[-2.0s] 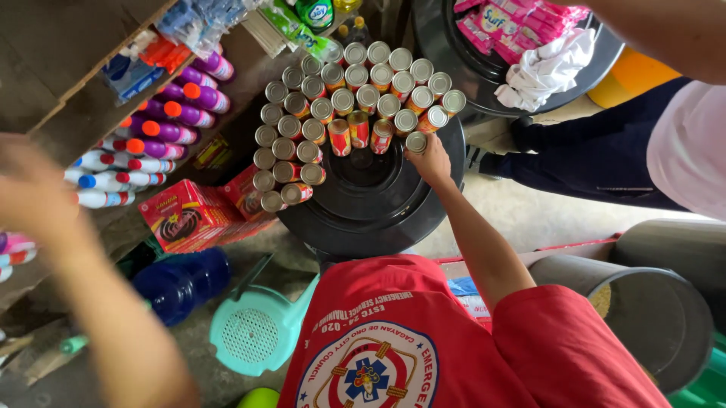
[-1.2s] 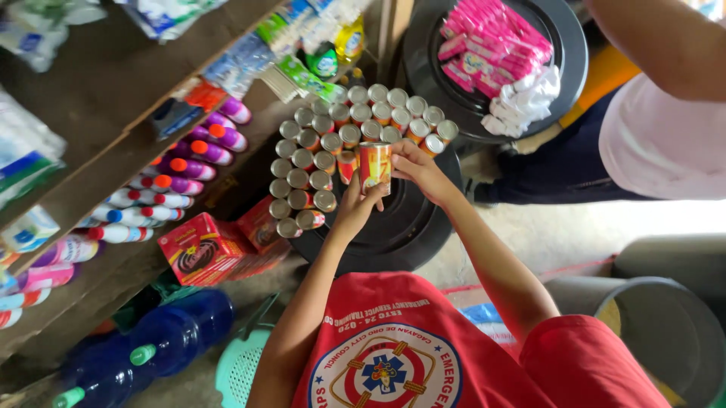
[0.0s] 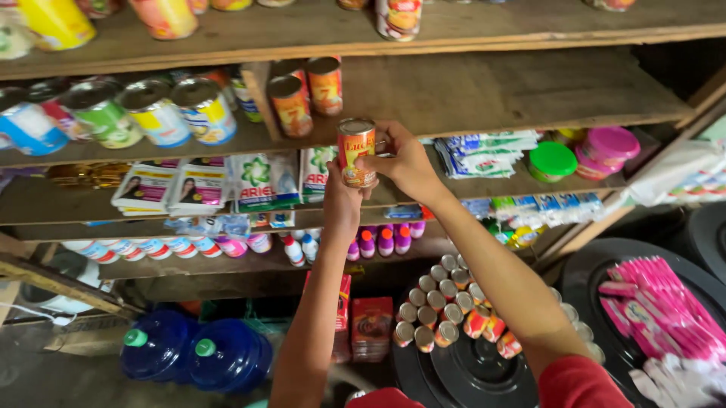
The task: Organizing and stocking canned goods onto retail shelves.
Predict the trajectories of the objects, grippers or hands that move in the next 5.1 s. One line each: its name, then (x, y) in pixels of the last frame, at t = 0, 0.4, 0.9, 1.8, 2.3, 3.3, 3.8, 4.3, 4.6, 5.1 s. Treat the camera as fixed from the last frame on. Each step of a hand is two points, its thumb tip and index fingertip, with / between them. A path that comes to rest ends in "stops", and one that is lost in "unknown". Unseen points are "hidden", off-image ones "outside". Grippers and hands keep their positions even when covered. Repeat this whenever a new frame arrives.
orange Lucky 7 can: (357, 152) (326, 107) (320, 100) (324, 115) stops
orange Lucky 7 can: (424, 338) (424, 338) (424, 338) (424, 338) (424, 338) (430, 342) (466, 365) (513, 250) (506, 150) (481, 99)
left hand: (327, 164)/(357, 153) (334, 156)/(319, 133) (351, 159)/(318, 124) (355, 176)/(332, 146) (413, 255)/(408, 234) (438, 348)/(424, 331) (479, 370)/(457, 351) (502, 260)/(500, 240) (473, 180)/(488, 147) (461, 140)/(466, 100)
right hand: (360, 164)/(363, 125) (332, 123)/(345, 90) (326, 115)/(339, 88) (341, 127)/(355, 107) (426, 229)/(435, 217) (462, 397)/(466, 393) (462, 384)/(478, 360) (501, 266)/(516, 242) (493, 173)/(521, 134) (471, 116)/(496, 85)

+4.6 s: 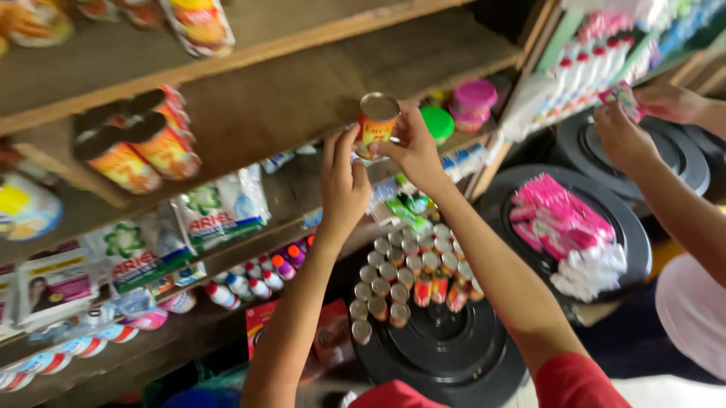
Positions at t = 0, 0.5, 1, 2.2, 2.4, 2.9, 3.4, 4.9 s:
orange Lucky 7 can: (377, 125) (345, 83) (341, 77) (327, 79) stops
orange Lucky 7 can: (362, 332) (362, 332) (362, 332) (362, 332) (362, 332) (362, 332) (362, 332) (429, 331)
left hand: (354, 160)/(356, 126) (339, 126)/(330, 87) (353, 124)/(331, 84) (419, 293)/(422, 280) (444, 321)/(449, 308) (469, 353)/(474, 342) (426, 342)/(427, 330) (444, 334)/(428, 318)
right hand: (373, 148)/(384, 107) (342, 101)/(354, 67) (342, 106)/(368, 52) (455, 273)/(456, 262) (475, 309)/(481, 296) (507, 365)/(514, 359) (479, 364)/(485, 355) (429, 358)/(430, 340)

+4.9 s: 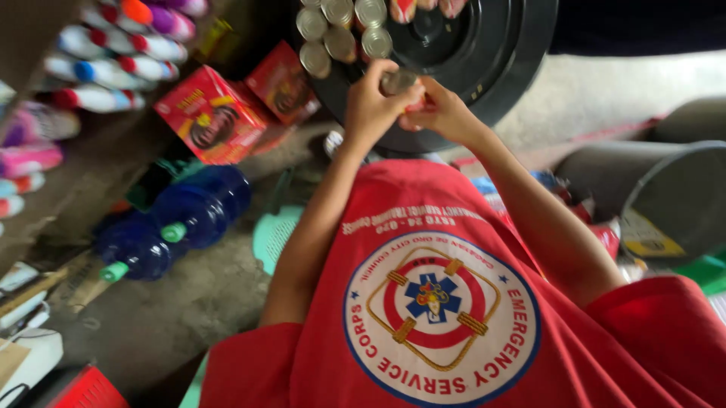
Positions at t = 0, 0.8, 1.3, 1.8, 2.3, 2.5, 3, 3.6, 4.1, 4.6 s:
orange Lucky 7 can: (399, 87) outside outside hidden hidden hidden hidden hidden hidden hidden
left hand: (420, 87)/(396, 69) (408, 40)/outside outside unknown
right hand: (405, 120)/(403, 96) outside outside unknown

